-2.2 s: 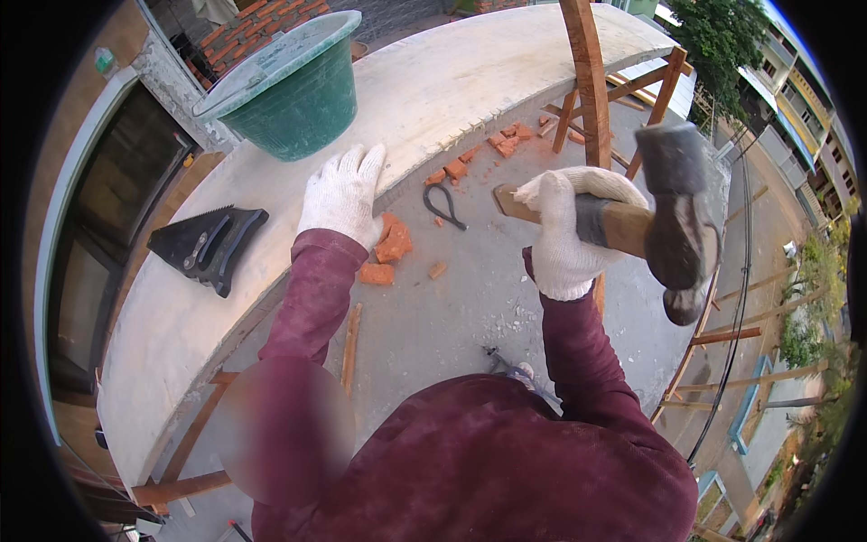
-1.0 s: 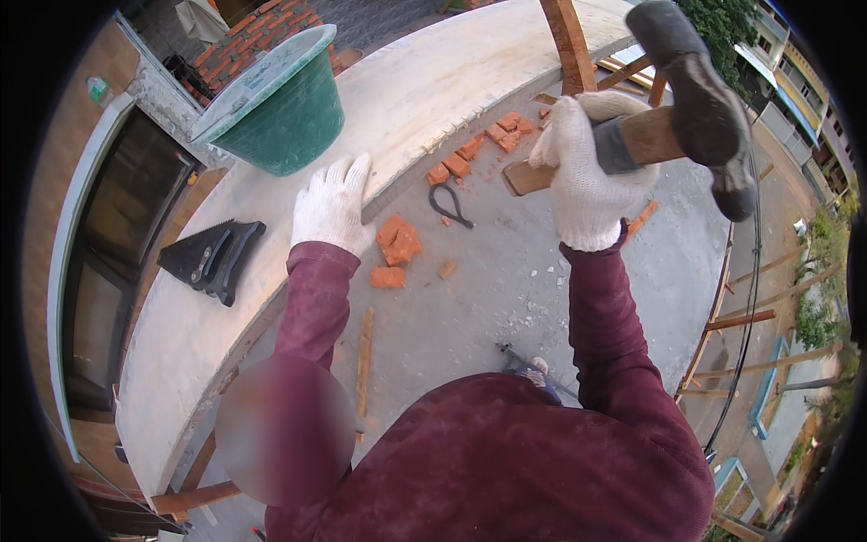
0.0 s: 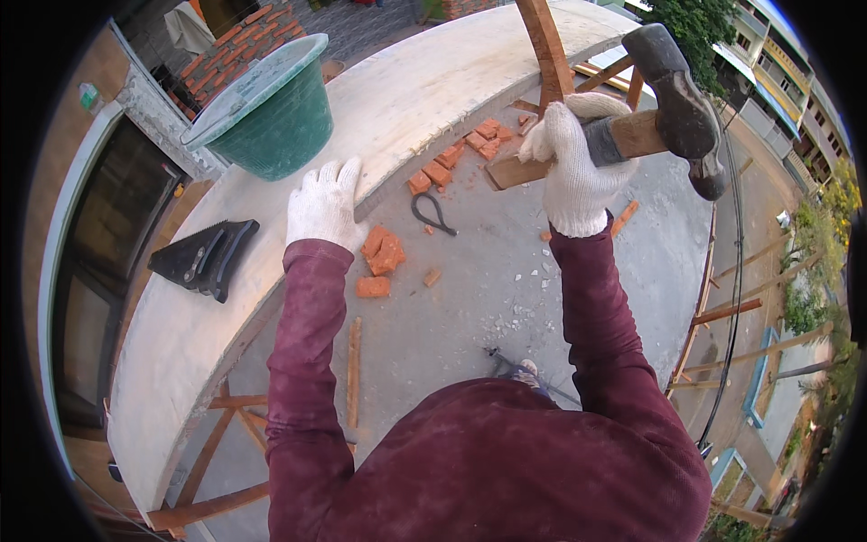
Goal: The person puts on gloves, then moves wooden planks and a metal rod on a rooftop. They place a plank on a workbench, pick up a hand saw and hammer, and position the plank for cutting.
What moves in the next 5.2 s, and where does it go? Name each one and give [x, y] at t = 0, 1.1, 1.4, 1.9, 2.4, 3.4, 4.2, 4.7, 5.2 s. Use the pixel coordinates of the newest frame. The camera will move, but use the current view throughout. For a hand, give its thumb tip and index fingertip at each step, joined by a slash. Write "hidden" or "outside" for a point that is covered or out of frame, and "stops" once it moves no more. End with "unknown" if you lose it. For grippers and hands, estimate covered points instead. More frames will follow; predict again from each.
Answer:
wooden-handled hammer: [634, 135] [532, 145] [539, 138] [517, 157] [552, 121] [548, 140] [475, 229] [412, 45] [426, 75]
left hand: [356, 222]/[354, 162] [270, 178]/[284, 159] [259, 190]/[277, 171] [254, 189]/[276, 176] [270, 182]/[284, 173] [292, 184]/[294, 172] [309, 184]/[301, 176] [425, 158]/[409, 125] [421, 144]/[403, 122]
right hand: [548, 115]/[561, 106] [537, 139]/[505, 145] [545, 132]/[522, 141] [500, 163]/[496, 162] [518, 126]/[520, 137] [492, 162]/[490, 153] [476, 235]/[467, 221] [412, 57]/[416, 41] [412, 75]/[420, 65]

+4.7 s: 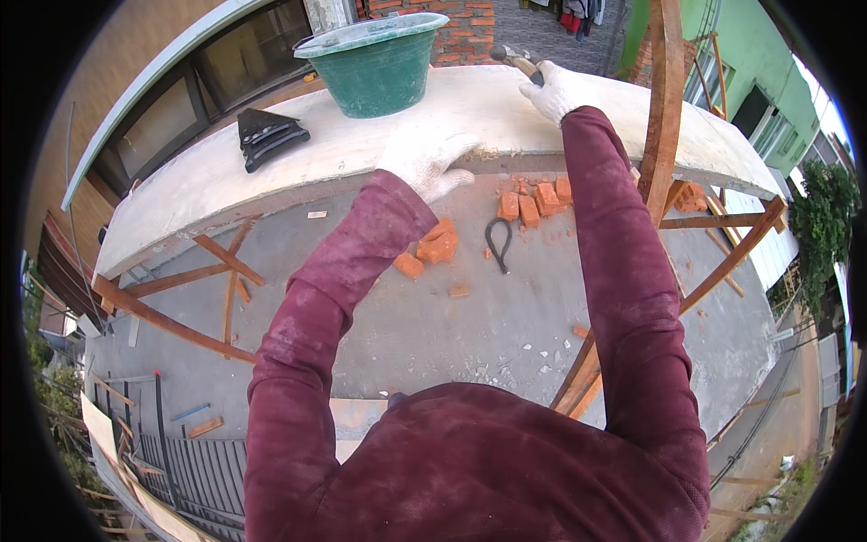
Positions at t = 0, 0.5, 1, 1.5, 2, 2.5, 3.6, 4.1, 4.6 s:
wooden-handled hammer: [536, 76] [536, 110] [549, 116] stops
long wooden plank: [660, 156] [660, 156] [660, 156] [660, 156] [652, 192] [693, 196] [415, 295] [386, 287] [369, 300]
left hand: [470, 176]/[473, 139] [478, 163]/[475, 135] [471, 292]/[481, 244] [460, 295]/[458, 246] [470, 359]/[467, 346] [505, 392]/[508, 347] [371, 344]/[338, 310] [301, 343]/[281, 317] [286, 349]/[275, 325]
right hand: [527, 85]/[544, 74] [518, 102]/[536, 98] [518, 99]/[533, 98] [627, 93]/[651, 81] [622, 228]/[643, 215] [623, 296]/[644, 272] [639, 197]/[613, 164] [479, 271]/[473, 236] [390, 281]/[381, 280]

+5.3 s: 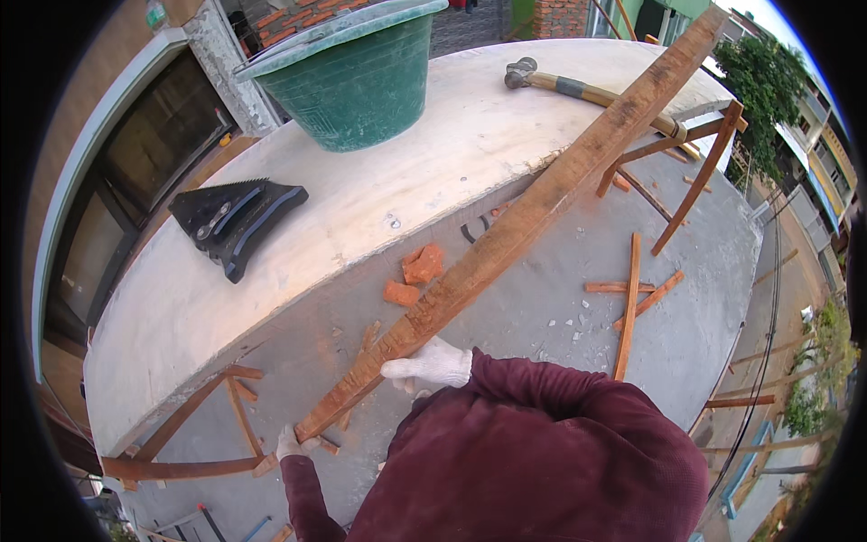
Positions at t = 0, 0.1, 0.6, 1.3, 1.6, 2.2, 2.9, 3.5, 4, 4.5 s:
wooden-handled hammer: [585, 92] [585, 92] [585, 92] [585, 92] [585, 92] [585, 92] [585, 92] [579, 88] [562, 23] hidden
long wooden plank: [522, 224] [535, 231] [522, 250] [546, 277] [543, 292] [514, 237] stops
metal nail: hidden hidden hidden hidden hidden hidden hidden outside [405, 75] [612, 192]
left hand: [316, 438]/[296, 421] [317, 441]/[299, 423] [311, 444]/[298, 424] [334, 384]/[337, 359] [310, 405]/[317, 378] [111, 214]/[122, 168] outside outside [397, 103]/[412, 90] [607, 189]/[607, 180]
right hand: [386, 368]/[390, 369] [387, 370]/[391, 370] [379, 378]/[379, 361] outside [433, 39]/[427, 45] [396, 45]/[402, 43] outside [562, 71]/[555, 58] [534, 11]/outside unknown

